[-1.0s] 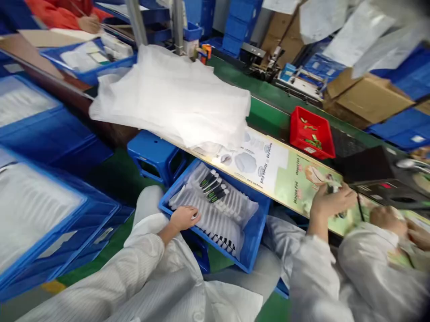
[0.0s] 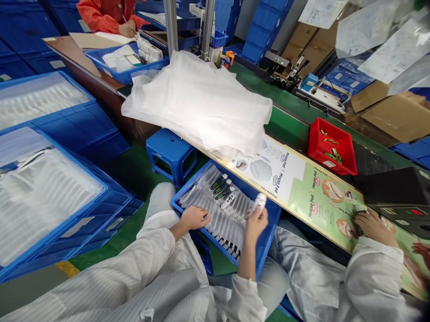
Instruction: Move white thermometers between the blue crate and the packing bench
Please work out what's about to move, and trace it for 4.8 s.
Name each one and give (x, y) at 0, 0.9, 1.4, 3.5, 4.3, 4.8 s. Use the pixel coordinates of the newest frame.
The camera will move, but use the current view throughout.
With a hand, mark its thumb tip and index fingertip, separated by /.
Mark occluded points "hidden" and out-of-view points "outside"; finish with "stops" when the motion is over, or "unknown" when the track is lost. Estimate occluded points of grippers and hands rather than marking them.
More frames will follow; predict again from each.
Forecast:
white thermometer: (259, 204) (352, 216) (352, 216) hidden hidden hidden
white thermometer: (229, 200) (232, 201) (240, 202) (235, 196) (297, 200) (346, 203)
right hand: (258, 204)/(256, 206) (243, 193)/(245, 198) (234, 198)/(236, 200) (238, 194)/(232, 192) unknown

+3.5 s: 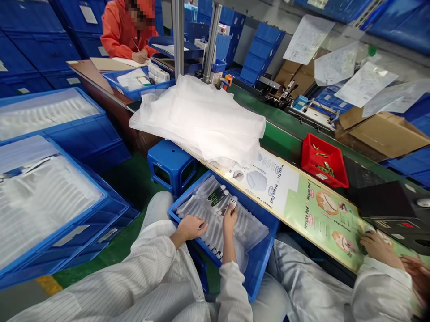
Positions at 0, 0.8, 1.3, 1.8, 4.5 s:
white foam sheet: (222, 224) (222, 224) (222, 224) (222, 224) (250, 27)
white thermometer: (232, 206) (291, 210) (337, 214) (337, 214) hidden
white thermometer: (219, 198) (219, 198) (221, 194) (219, 207) hidden
white thermometer: (216, 192) (216, 192) (216, 192) (216, 192) (343, 221)
left hand: (207, 224)/(200, 228) (208, 225)/(200, 229) (208, 227)/(200, 228) (208, 227)/(201, 229) outside

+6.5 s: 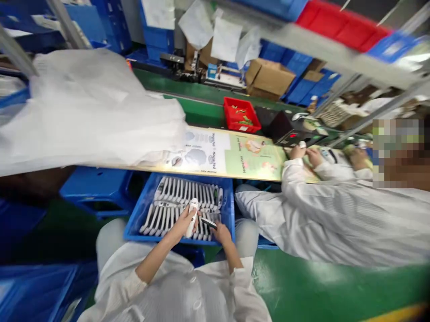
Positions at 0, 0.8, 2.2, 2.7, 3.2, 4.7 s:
blue plastic crate: (183, 208) (183, 208) (183, 208) (183, 208) (183, 208) (188, 216)
white thermometer: (191, 217) (238, 152) (260, 149) hidden hidden hidden
white thermometer: (209, 223) (240, 196) (266, 153) hidden hidden hidden
white thermometer: hidden hidden hidden (209, 227) (186, 212) hidden
white thermometer: hidden hidden hidden (216, 230) (204, 221) (239, 153)
left hand: (201, 207)/(200, 210) (239, 152)/(237, 152) (213, 227)/(217, 225) (213, 228)/(213, 227) (194, 217)/(195, 216) (168, 178)/(172, 175)
right hand: (214, 229)/(216, 226) (245, 197)/(245, 199) (251, 184)/(253, 176) (213, 229)/(211, 229) (206, 214)/(202, 215) (237, 158)/(239, 149)

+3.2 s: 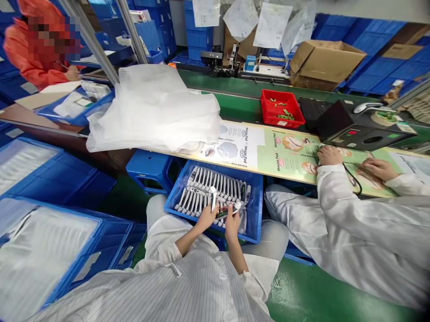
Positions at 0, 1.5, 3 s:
white thermometer: (229, 210) (273, 147) hidden
left hand: (219, 204)/(220, 205) (200, 165)/(203, 163) (183, 183)/(180, 182)
right hand: (231, 204)/(227, 205) (270, 153)/(273, 143) (226, 218)/(229, 220)

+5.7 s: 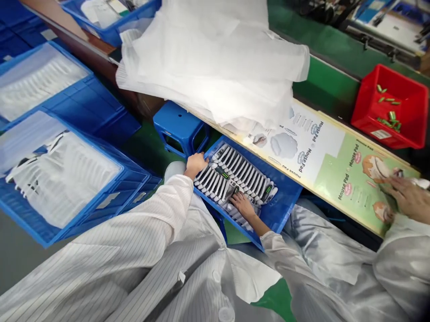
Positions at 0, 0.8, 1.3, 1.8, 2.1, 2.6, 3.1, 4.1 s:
blue plastic crate: (243, 190) (244, 184) (243, 185) (233, 187) (236, 190) (238, 188) (235, 194) (246, 187)
bunch of white thermometers: (232, 194) (234, 181) (231, 178) (322, 170) (354, 165) (352, 161) (414, 202) hidden
right hand: (233, 204)/(227, 199) (237, 187)/(240, 182) (229, 184)/(235, 184) (311, 173)/(316, 181) (339, 158)/(346, 164) (340, 167)/(359, 157) unknown

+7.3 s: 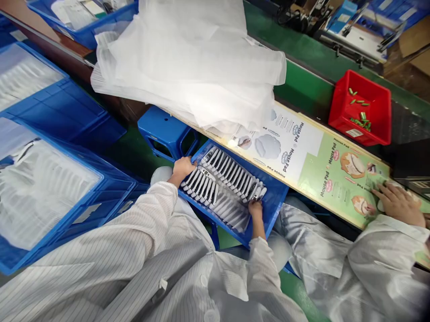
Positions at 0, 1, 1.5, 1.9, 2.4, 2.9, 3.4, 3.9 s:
bunch of white thermometers: (255, 194) (257, 197) (255, 197) (259, 206) (296, 149) (296, 146) (302, 141) hidden
right hand: (254, 198)/(256, 198) (256, 200)/(253, 201) (247, 199)/(253, 202) (254, 209)/(257, 212) (308, 156)/(313, 152) (301, 161)/(305, 152) (282, 137)/(288, 137) unknown

